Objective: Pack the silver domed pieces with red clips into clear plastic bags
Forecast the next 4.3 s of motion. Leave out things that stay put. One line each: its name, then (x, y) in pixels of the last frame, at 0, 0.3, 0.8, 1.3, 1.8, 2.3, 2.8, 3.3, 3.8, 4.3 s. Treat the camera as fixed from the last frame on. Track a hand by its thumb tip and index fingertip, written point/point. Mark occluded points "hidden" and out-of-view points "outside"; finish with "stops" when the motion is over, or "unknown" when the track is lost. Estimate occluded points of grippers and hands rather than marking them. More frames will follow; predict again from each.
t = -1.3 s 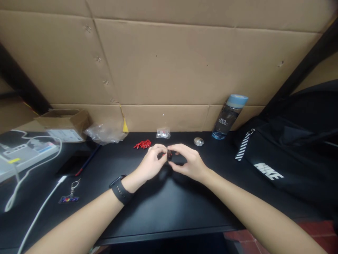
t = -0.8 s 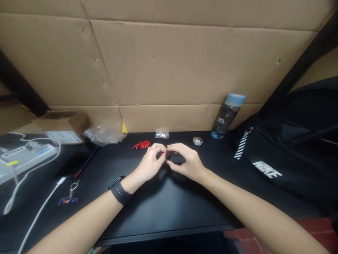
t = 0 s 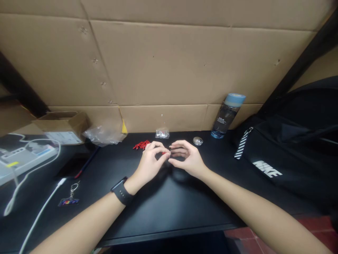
silver domed piece with red clip: (169, 153) (169, 150) (166, 152) (168, 156) (169, 156) (173, 155) (177, 157) (178, 151) (183, 148) (184, 148)
left hand: (168, 153)/(169, 154) (169, 154)/(163, 140) (170, 161)/(169, 149) (170, 162)/(174, 155) (169, 160)/(174, 155) (167, 161)/(170, 158) (173, 172)/(180, 160) (172, 170)/(177, 158) (145, 142)/(147, 137) (120, 134)/(119, 131)
right hand: (170, 162)/(173, 146) (172, 162)/(171, 146) (173, 154)/(172, 152) (171, 156)/(170, 156) (174, 154)/(175, 157) (179, 152)/(180, 154) (178, 154)/(179, 155) (184, 148)/(185, 149) (189, 142)/(189, 144) (198, 143)/(196, 140)

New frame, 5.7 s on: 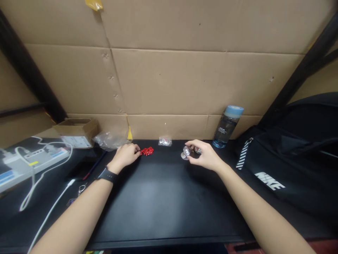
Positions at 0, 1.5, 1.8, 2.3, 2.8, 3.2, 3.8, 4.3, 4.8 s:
silver domed piece with red clip: (186, 150) (178, 155) (177, 154) (175, 157) (171, 159) stops
small red clip: (141, 152) (163, 165) (161, 163) (165, 162) (169, 160) (167, 157) (172, 161) (170, 160) (167, 162)
left hand: (139, 152)/(139, 152) (166, 166)/(166, 166) (161, 164)/(163, 165) (164, 161)/(163, 164) (169, 160)/(171, 161) (166, 156)/(168, 158) (170, 161)/(171, 161) (169, 160)/(170, 161) (169, 162)/(170, 164)
right hand: (190, 157)/(187, 146) (179, 164)/(174, 153) (178, 164)/(176, 150) (178, 167)/(176, 153) (174, 171)/(172, 155) (173, 171)/(172, 154) (174, 170)/(172, 154) (173, 171)/(172, 155) (169, 172)/(172, 149)

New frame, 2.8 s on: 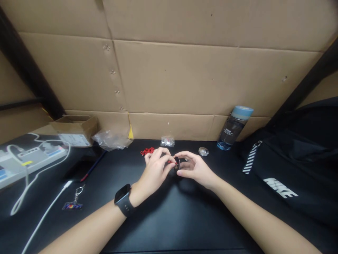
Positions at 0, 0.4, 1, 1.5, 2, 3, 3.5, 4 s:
left hand: (173, 163)/(175, 164) (170, 159)/(172, 161) (174, 163)/(175, 164) (173, 163)/(174, 164) (172, 164)/(173, 167) (171, 166)/(172, 168) (176, 167)/(171, 155) (177, 170)/(173, 156)
right hand: (178, 175)/(176, 157) (178, 175)/(176, 156) (179, 175)/(177, 157) (178, 175)/(176, 157) (173, 176)/(176, 151) (173, 177)/(175, 150) (174, 174)/(174, 152) (182, 163)/(180, 161)

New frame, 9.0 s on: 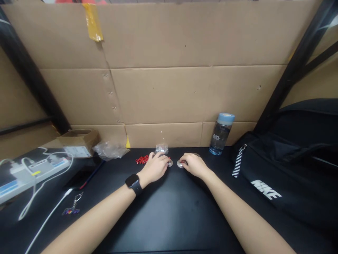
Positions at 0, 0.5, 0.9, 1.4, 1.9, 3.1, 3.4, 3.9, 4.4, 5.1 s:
silver domed piece with red clip: (180, 164) (180, 164) (181, 160) (164, 161) (163, 163) (173, 177) (175, 176) (176, 177) (170, 168) (165, 167)
silver domed piece with red clip: (170, 163) hidden hidden hidden hidden (161, 179) (159, 179) (159, 179) (164, 172) (166, 169)
small red clip: hidden hidden hidden hidden hidden hidden (155, 178) (157, 174) (159, 171) (162, 168)
small clear plastic bag: (164, 155) (171, 157) (169, 158) (164, 155) (161, 157) stops
left hand: (167, 164)/(172, 163) (170, 162)/(178, 161) (166, 160)/(169, 152) (165, 166)/(168, 157) (165, 166)/(168, 159) (154, 176)/(160, 175) (153, 173)/(156, 175) (155, 173)/(156, 177) (157, 169)/(159, 172) (161, 167)/(162, 169)
right hand: (184, 163)/(180, 163) (182, 163)/(181, 163) (184, 158)/(183, 159) (170, 159)/(168, 160) (168, 163)/(166, 163) (176, 176)/(175, 177) (178, 173)/(177, 176) (179, 172)/(179, 176) (174, 166)/(173, 169) (168, 165)/(167, 167)

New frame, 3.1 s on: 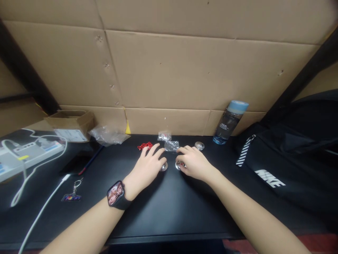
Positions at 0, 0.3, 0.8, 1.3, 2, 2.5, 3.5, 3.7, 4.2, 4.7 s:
silver domed piece with red clip: (178, 165) (180, 164) (181, 164) (176, 156) (173, 155) (174, 156) (179, 152) (185, 146) (188, 143) (188, 144)
silver domed piece with red clip: (164, 166) (162, 166) (163, 166) (168, 159) (170, 156) (171, 156) (178, 151) (183, 145) (186, 143) (185, 144)
small red clip: hidden (160, 165) (162, 162) (164, 159) (168, 156) (169, 156) hidden hidden hidden hidden
left hand: (159, 163)/(164, 163) (158, 161)/(161, 162) (159, 161)/(161, 164) (162, 157)/(164, 160) (168, 155)/(168, 157) (167, 156)/(168, 158) (163, 160)/(165, 143) (164, 160)/(166, 142) (171, 162)/(175, 157) (172, 163)/(177, 154)
right hand: (181, 164)/(180, 165) (183, 161)/(182, 164) (184, 160)/(184, 164) (181, 155)/(179, 157) (176, 154)/(175, 155) (175, 156)/(168, 148) (182, 157)/(173, 147) (186, 150)/(179, 140) (187, 148)/(183, 137) (187, 149)/(182, 138)

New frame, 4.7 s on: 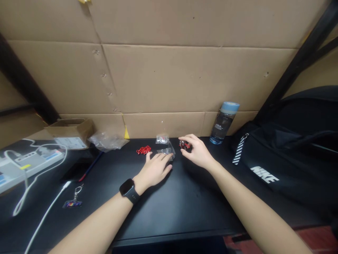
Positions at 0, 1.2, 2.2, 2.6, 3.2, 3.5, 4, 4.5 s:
silver domed piece with red clip: (184, 145) (177, 153) (180, 155) (179, 157) (176, 160) stops
silver domed piece with red clip: (182, 145) (177, 155) (179, 156) (178, 158) (176, 161) stops
left hand: (170, 165)/(174, 155) (166, 167)/(171, 163) (172, 171)/(176, 163) (173, 174)/(178, 166) stops
right hand: (184, 150)/(178, 140) (179, 158)/(174, 151) (180, 160)/(175, 154) (179, 162)/(174, 155) (180, 165)/(175, 155) (181, 164)/(177, 158) stops

